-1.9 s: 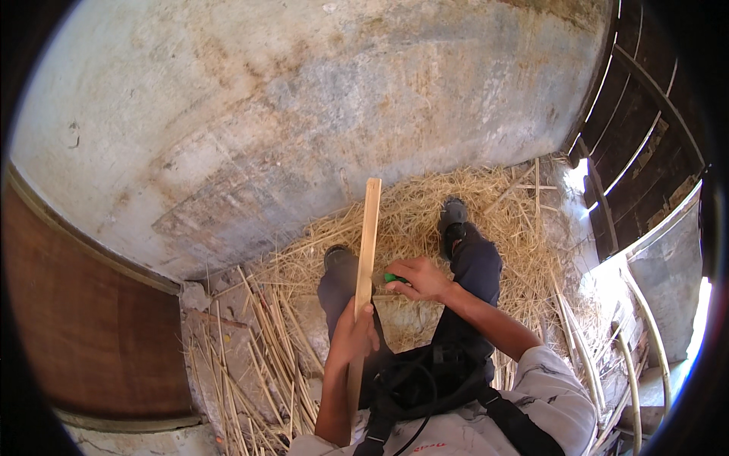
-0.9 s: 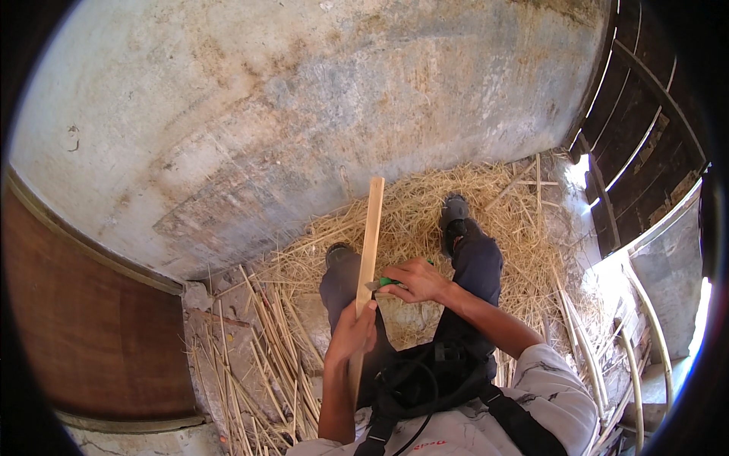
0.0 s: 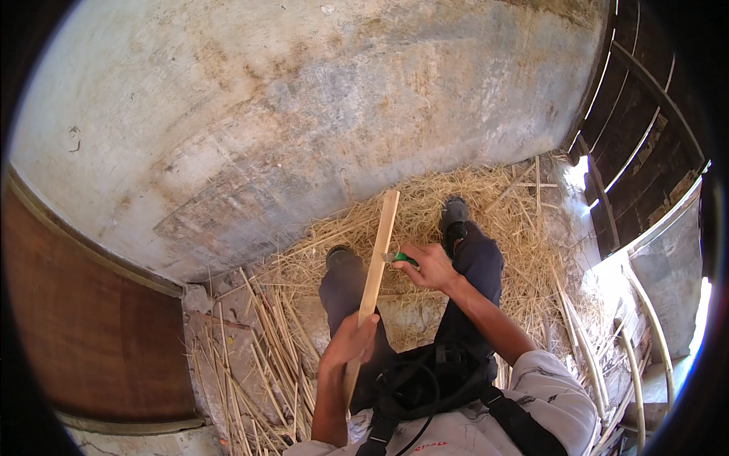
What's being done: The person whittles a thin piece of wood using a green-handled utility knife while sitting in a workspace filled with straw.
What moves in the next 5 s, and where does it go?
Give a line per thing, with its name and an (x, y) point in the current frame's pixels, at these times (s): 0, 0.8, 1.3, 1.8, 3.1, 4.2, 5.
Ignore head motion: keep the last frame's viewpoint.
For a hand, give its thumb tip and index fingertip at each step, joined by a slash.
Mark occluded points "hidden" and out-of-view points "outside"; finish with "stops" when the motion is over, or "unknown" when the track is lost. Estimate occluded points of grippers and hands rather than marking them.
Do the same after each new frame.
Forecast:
green-handled utility knife: (404, 259) (424, 231) (428, 227) (429, 226) (387, 288) stops
left hand: (375, 316)/(375, 328) (369, 328)/(361, 346) (370, 328)/(361, 345) (370, 326)/(364, 342) (361, 303)/(372, 317) stops
right hand: (395, 266)/(402, 256) (414, 234)/(420, 229) (419, 229)/(425, 224) (419, 228)/(427, 224) (385, 300)/(382, 284) stops

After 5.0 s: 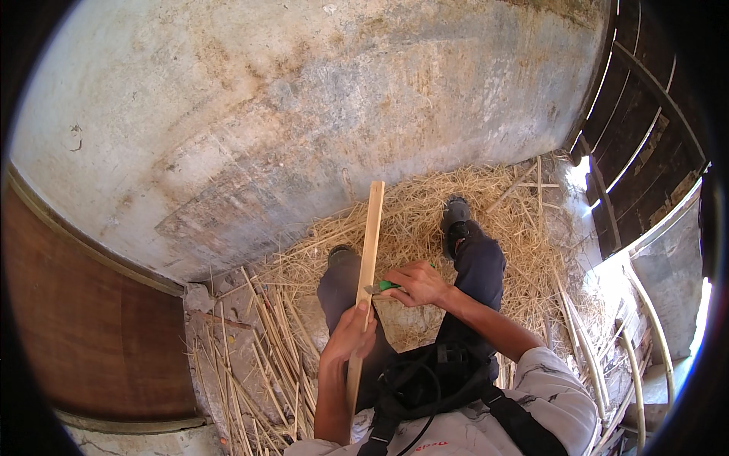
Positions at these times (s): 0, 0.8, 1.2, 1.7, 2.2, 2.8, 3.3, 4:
green-handled utility knife: (388, 285) (399, 269) (389, 290) (391, 283) (393, 276) (408, 249) (417, 236) (428, 226)
left hand: (362, 299)/(371, 320) (366, 305)/(377, 321) (367, 305)/(377, 321) (367, 306)/(372, 327) (367, 307)/(369, 330) (364, 315)/(362, 336) (358, 318)/(356, 338) (359, 318)/(356, 341)
right hand: (384, 296)/(386, 281) (393, 278)/(397, 267) (385, 301)/(387, 287) (385, 294)/(390, 279) (388, 286)/(393, 273) (401, 257)/(408, 247) (408, 243)/(415, 233) (419, 229)/(427, 223)

